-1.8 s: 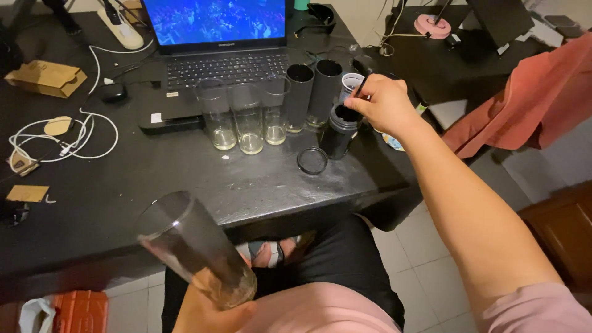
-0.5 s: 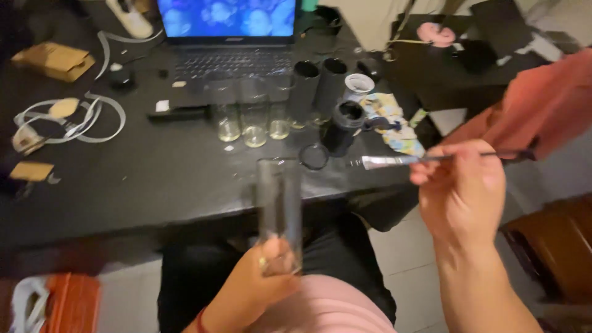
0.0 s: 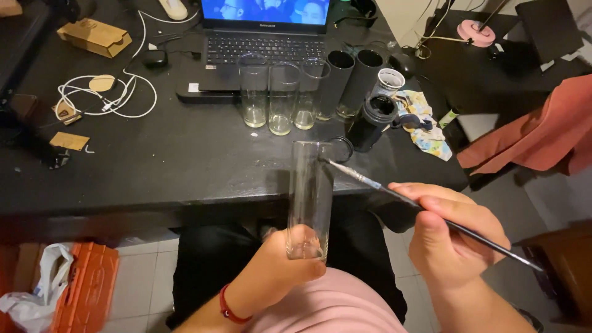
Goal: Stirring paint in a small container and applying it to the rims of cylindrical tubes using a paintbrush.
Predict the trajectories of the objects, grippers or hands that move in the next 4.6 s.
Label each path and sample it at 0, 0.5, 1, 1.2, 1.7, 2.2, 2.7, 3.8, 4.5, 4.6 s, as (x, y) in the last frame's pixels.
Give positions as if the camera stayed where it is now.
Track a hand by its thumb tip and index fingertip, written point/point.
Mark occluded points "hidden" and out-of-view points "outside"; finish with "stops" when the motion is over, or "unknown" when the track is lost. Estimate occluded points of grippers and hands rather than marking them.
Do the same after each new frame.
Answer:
tall cylindrical glass: (310, 201) (301, 198) (304, 200) (308, 205) (308, 204) (302, 201) (294, 198) (299, 195) (293, 185) (288, 183)
black-handled paintbrush: (429, 213) (379, 264) (417, 234) (438, 232) (435, 226) (415, 247) (390, 284) (388, 263) (383, 252) (367, 276)
left hand: (319, 267)/(313, 258) (312, 264)/(298, 257) (311, 269)/(302, 259) (311, 276)/(307, 262) (310, 276)/(304, 263) (303, 271)/(279, 262) (299, 270)/(282, 261) (301, 261)/(270, 255) (291, 249)/(260, 247) (289, 248)/(254, 248)
right hand: (424, 213)/(423, 201) (383, 281)/(381, 262) (405, 237)/(402, 221) (441, 241)/(430, 223) (429, 238)/(419, 217) (404, 256)/(400, 242) (390, 296)/(382, 279) (388, 269)/(383, 251) (379, 262)/(378, 243) (371, 287)/(368, 269)

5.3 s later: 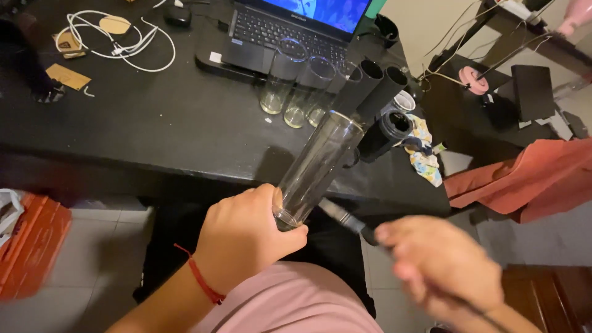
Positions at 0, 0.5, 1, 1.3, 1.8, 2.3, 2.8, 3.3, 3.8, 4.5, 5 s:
tall cylindrical glass: (316, 171) (321, 172) (321, 174) (321, 177) (324, 181) (323, 180) (328, 193) (329, 207) (330, 213) (319, 185) (320, 184)
black-handled paintbrush: (407, 261) (444, 219) (415, 226) (433, 223) (436, 215) (482, 238) (516, 246) (501, 242) (506, 256) (487, 211) (498, 204)
left hand: (300, 232)/(269, 223) (295, 226)/(267, 219) (296, 226)/(270, 215) (297, 227)/(269, 215) (303, 236)/(275, 220) (304, 239)/(277, 229) (300, 257)/(289, 247) (302, 272)/(286, 255) (298, 278)/(278, 262) (303, 248)/(279, 244) (305, 247)/(283, 234)
right hand: (406, 266)/(398, 253) (431, 218)/(429, 213) (409, 238)/(411, 239) (421, 220)/(420, 211) (430, 216)/(427, 205) (473, 246)/(472, 232) (520, 247)/(504, 241) (514, 256)/(503, 240) (526, 279)/(510, 263) (485, 214)/(472, 202) (486, 202)/(478, 190)

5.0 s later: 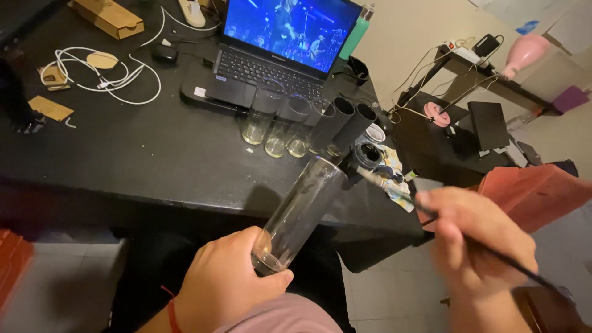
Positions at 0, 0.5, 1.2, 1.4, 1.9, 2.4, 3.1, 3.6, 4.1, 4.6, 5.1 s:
tall cylindrical glass: (299, 214) (302, 214) (302, 210) (304, 207) (308, 208) (308, 208) (309, 213) (310, 212) (307, 205) (312, 201) (311, 199)
black-handled paintbrush: (451, 229) (433, 252) (366, 290) (392, 262) (421, 256) (422, 246) (420, 262) (422, 284) (451, 259) (357, 296) (387, 294)
left hand: (285, 276)/(264, 264) (283, 271)/(257, 250) (279, 259)/(253, 246) (281, 259)/(254, 247) (281, 251)/(254, 244) (283, 251)/(255, 242) (288, 261)/(259, 244) (286, 255)/(260, 241) (279, 243)/(256, 231) (284, 243)/(259, 231) (284, 248)/(261, 230)
right hand: (441, 228)/(435, 217) (437, 246)/(431, 240) (376, 307)/(376, 293) (388, 282)/(390, 272) (417, 257)/(409, 251) (413, 238)/(412, 238) (420, 276)/(422, 262) (433, 288)/(428, 275) (442, 257)/(434, 252) (372, 308)/(372, 295) (410, 316)/(400, 297)

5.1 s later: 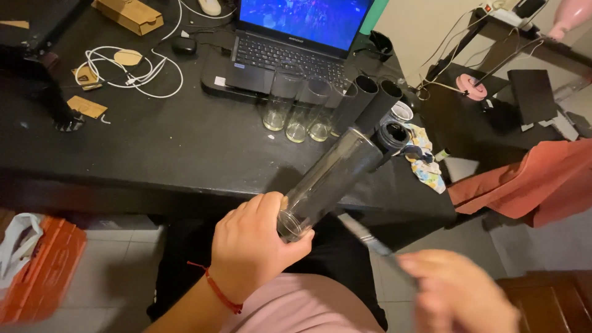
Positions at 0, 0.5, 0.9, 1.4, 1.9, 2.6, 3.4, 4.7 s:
tall cylindrical glass: (328, 183) (286, 187) (269, 187) (277, 186) (271, 189) (324, 200) (254, 158) (253, 157)
black-handled paintbrush: (412, 277) (460, 123) (419, 118) (411, 119) (470, 110) (488, 197) (458, 226) (454, 221)
left hand: (303, 233)/(279, 216) (303, 254)/(309, 227) (286, 250)/(294, 233) (285, 254)/(295, 245) (282, 251)/(295, 232) (317, 266)/(307, 255) (260, 189)/(241, 176) (265, 194)/(239, 178)
right hand: (436, 300)/(425, 281) (459, 117)/(457, 128) (404, 124)/(405, 127) (397, 127)/(405, 138) (475, 101)/(480, 117) (535, 214)/(524, 201) (495, 253)/(483, 235) (463, 247)/(460, 235)

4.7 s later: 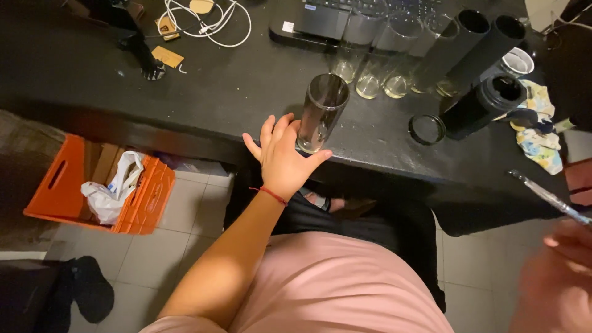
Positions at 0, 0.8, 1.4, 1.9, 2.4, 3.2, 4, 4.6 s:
tall cylindrical glass: (321, 113) (330, 114) (350, 120) (359, 120) (360, 125) (360, 128) (368, 136) (377, 138)
black-handled paintbrush: (574, 213) (564, 241) (551, 247) (500, 161) (519, 169) (502, 250) (524, 223) (534, 213)
left hand: (330, 154)/(305, 135) (326, 152)/(308, 135) (362, 185)/(357, 176) (369, 189)/(358, 183) (367, 194)/(351, 196) (367, 199)/(355, 196) (373, 207)/(352, 205) (374, 205)/(351, 202)
right hand: (580, 248)/(578, 231) outside (552, 268)/(525, 226) (491, 171)/(477, 149) (506, 175)/(489, 159) (485, 246)/(463, 225) (494, 215)/(473, 196) (506, 206)/(496, 195)

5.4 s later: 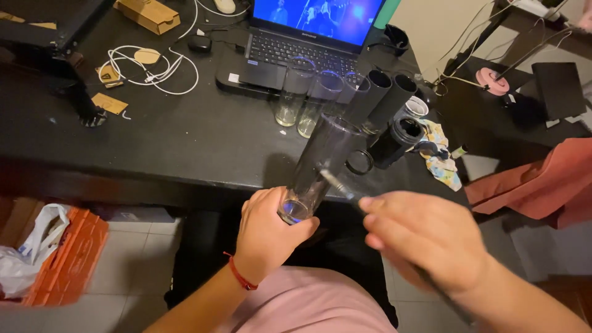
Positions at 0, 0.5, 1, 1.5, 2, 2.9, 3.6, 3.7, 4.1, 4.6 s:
tall cylindrical glass: (319, 168) (328, 173) (328, 174) (328, 174) (332, 175) (334, 174) (337, 178) (337, 182) (333, 184) (334, 188)
black-handled paintbrush: (388, 236) (445, 200) (465, 208) (403, 256) (423, 240) (449, 245) (472, 234) (490, 204) (516, 181) (513, 186)
left hand: (313, 221)/(290, 217) (317, 228)/(296, 223) (316, 226)/(292, 224) (315, 226)/(291, 220) (319, 231)/(298, 227) (324, 237)/(301, 235) (326, 246)/(307, 238) (326, 248)/(302, 239) (324, 252)/(308, 242) (324, 256)/(303, 244)
right hand: (380, 230)/(376, 220) (434, 193)/(429, 197) (450, 221)/(437, 200) (402, 255)/(386, 231) (401, 261)/(392, 239) (432, 255)/(419, 239) (484, 258)/(442, 222) (511, 229)/(475, 196) (516, 199)/(510, 178) (536, 218)/(508, 186)

